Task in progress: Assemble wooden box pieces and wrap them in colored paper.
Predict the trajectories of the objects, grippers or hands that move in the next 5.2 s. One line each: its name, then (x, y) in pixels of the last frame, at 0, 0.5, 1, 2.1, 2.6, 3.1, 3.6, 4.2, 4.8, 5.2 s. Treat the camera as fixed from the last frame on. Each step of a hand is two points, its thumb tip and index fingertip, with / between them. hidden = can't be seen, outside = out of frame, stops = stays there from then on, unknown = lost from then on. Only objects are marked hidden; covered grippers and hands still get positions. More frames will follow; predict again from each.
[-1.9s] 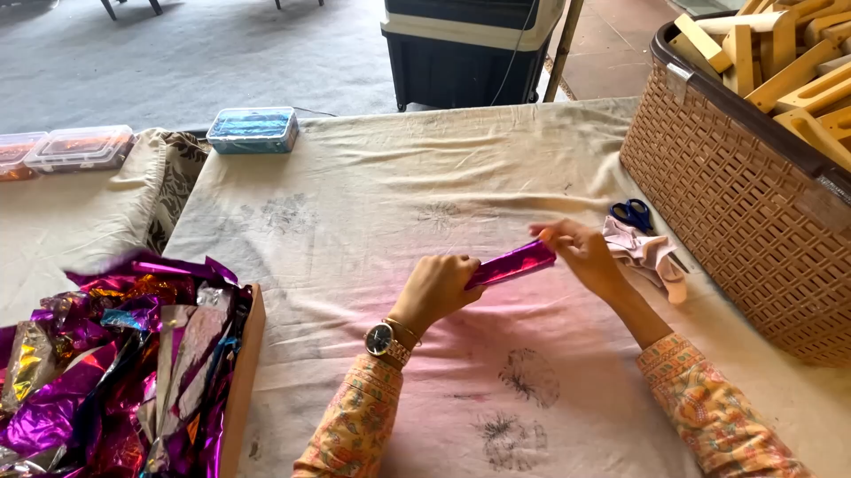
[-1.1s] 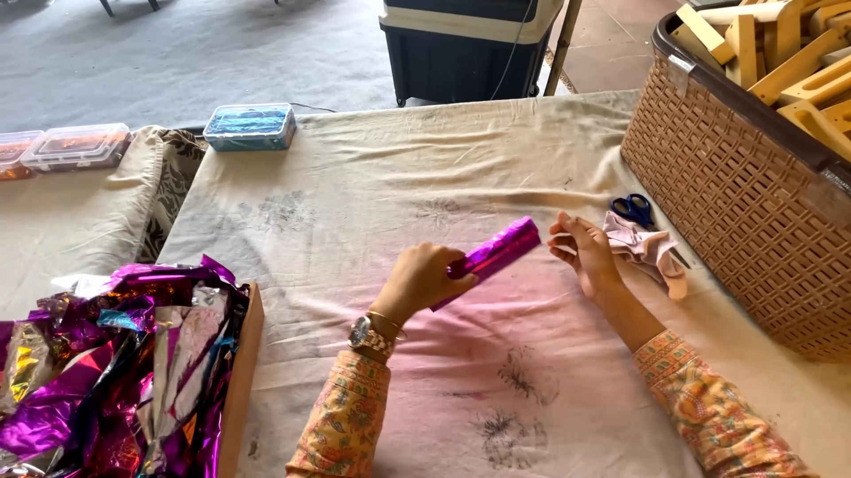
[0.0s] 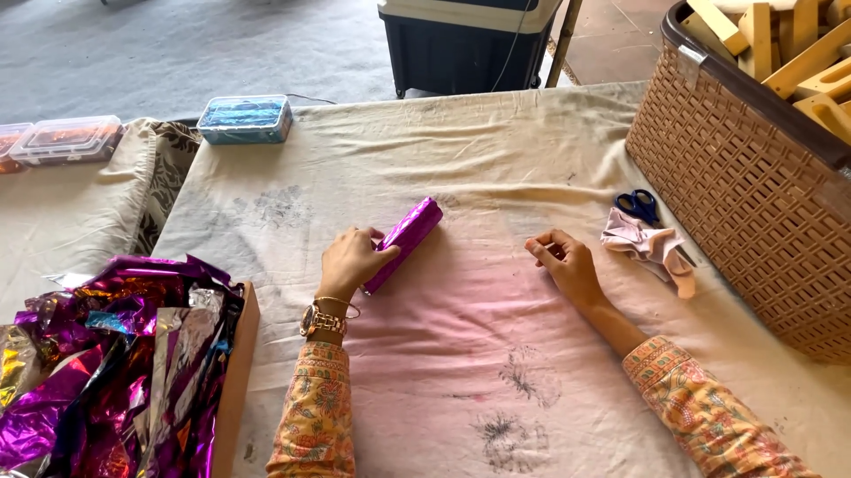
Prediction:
pale pink cloth rag: (649, 246) (649, 246) (609, 240) (531, 319) (533, 322) (537, 329) (541, 322) (534, 308) (513, 295) (472, 285)
slotted wooden box piece: hidden hidden hidden outside outside outside (638, 153) (553, 281) stops
left hand: (397, 252)/(381, 239) (386, 242)/(373, 241) (382, 212)/(364, 209) (542, 310)/(549, 314) (544, 304)/(551, 306) (546, 306)/(553, 308) (549, 304)/(557, 299) (535, 292)/(543, 280) (513, 279)/(518, 270) (469, 273)/(471, 258)
right hand: (530, 244)/(531, 247) (530, 244)/(530, 246) (599, 223)/(617, 197) outside outside outside (717, 135)/(707, 113) outside outside (654, 189)/(643, 159)

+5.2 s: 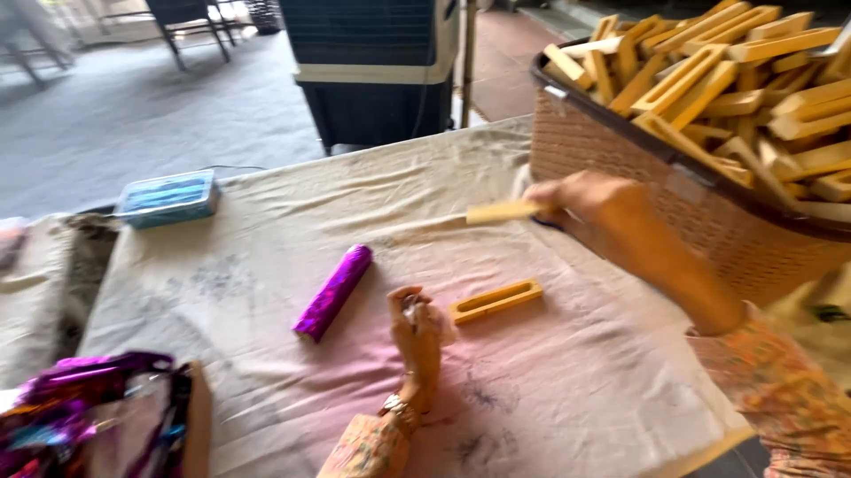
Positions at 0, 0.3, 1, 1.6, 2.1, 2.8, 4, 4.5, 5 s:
pale pink cloth rag: (425, 316) (424, 304) (514, 257) (508, 288) (458, 325) (474, 292) (487, 298) stops
slotted wooden box piece: (496, 301) (496, 301) (503, 299) (499, 302) (490, 298) (505, 271) (488, 310) stops
slotted wooden box piece: (512, 210) (470, 268) (468, 250) stops
left hand: (421, 306)/(421, 291) (425, 298)/(419, 284) (475, 321)/(463, 286) (491, 347)/(460, 307) (462, 342)/(438, 305) (468, 336)/(449, 308) (464, 344)/(448, 331) stops
right hand: (555, 207)/(541, 185) (528, 275)/(502, 266) (528, 253)/(523, 244) (520, 293)/(501, 268) (491, 317)/(464, 314) (508, 291)/(491, 289) (501, 304)/(486, 297) stops

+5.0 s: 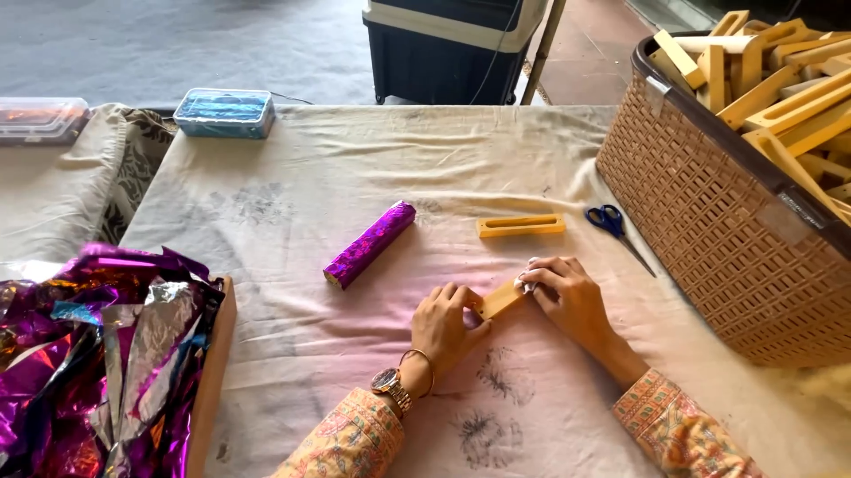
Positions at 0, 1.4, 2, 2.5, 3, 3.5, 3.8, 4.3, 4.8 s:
pale pink cloth rag: (528, 278) (524, 282) (523, 280) (524, 280) (505, 294) (479, 295) (525, 269) (480, 302) (518, 286)
left hand: (488, 321)/(475, 304) (489, 320)/(475, 303) (486, 320)/(474, 303) (489, 320)/(476, 303) (488, 320)/(477, 303) (482, 321)/(461, 279) (493, 318)/(469, 280) stops
right hand: (533, 286)/(527, 278) (533, 288)/(524, 280) (532, 287)/(523, 280) (534, 288)/(523, 278) (528, 308)/(503, 296) (484, 328)/(473, 310) (526, 289)/(518, 280) (492, 329)/(477, 310) (524, 304)/(508, 287)

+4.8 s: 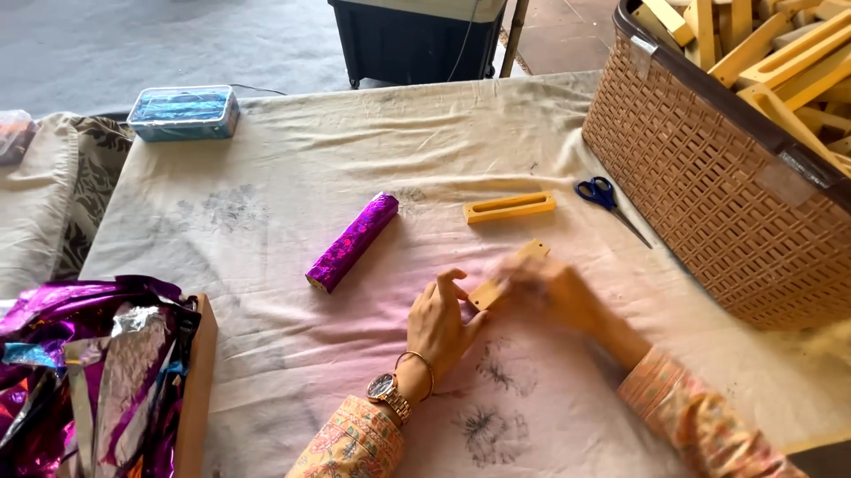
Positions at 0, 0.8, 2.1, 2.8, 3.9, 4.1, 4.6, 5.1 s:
pale pink cloth rag: (509, 274) (487, 291) (496, 283) (503, 269) (534, 242) (473, 286) (469, 287) (474, 279)
left hand: (484, 313)/(459, 276) (484, 312)/(459, 273) (483, 313)/(458, 272) (488, 312)/(460, 271) (472, 302)/(463, 270) stops
right hand: (517, 292)/(499, 275) (497, 307)/(482, 288) (495, 300)/(488, 282) (504, 291)/(498, 276) (541, 258)/(534, 243) (480, 317)/(468, 293) (480, 319)/(464, 298) (486, 309)/(471, 287)

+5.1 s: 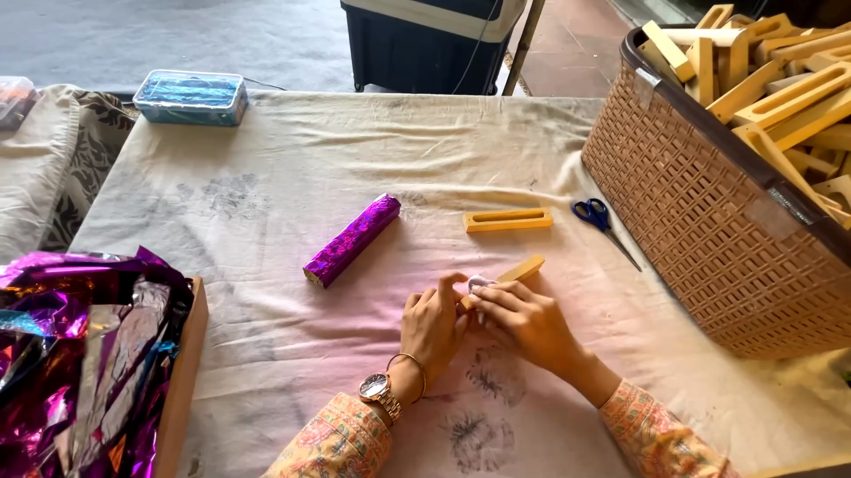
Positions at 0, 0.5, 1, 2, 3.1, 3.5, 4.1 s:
pale pink cloth rag: (476, 288) (480, 289) (488, 291) (510, 267) (502, 271) (533, 250) (506, 268)
right hand: (485, 319)/(472, 296) (491, 315)/(479, 295) (494, 312)/(485, 292) (517, 291)/(507, 274) (511, 301)/(498, 281) (540, 271)/(531, 252) (513, 286)/(510, 271)

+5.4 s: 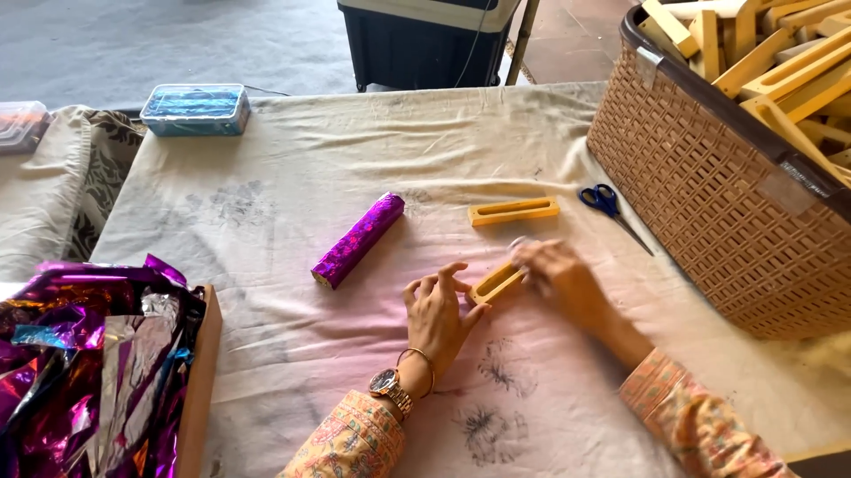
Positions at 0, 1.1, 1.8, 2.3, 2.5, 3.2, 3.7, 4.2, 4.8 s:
pale pink cloth rag: (520, 247) (492, 268) (487, 278) (473, 280) (526, 247) (512, 250) (532, 242) stops
left hand: (486, 307)/(461, 264) (483, 309)/(460, 264) (483, 308)/(462, 264) (483, 309)/(462, 265) (485, 308)/(465, 266) (487, 305)/(468, 288) (481, 302)/(464, 284) (474, 302)/(462, 262) (469, 298)/(460, 261)
right hand: (529, 268)/(519, 249) (504, 301)/(484, 277) (502, 296)/(493, 283) (492, 307)/(469, 287) (537, 270)/(521, 252) (520, 280)/(501, 263) (539, 260)/(526, 245) (527, 277)/(512, 264) (534, 267)/(524, 252)

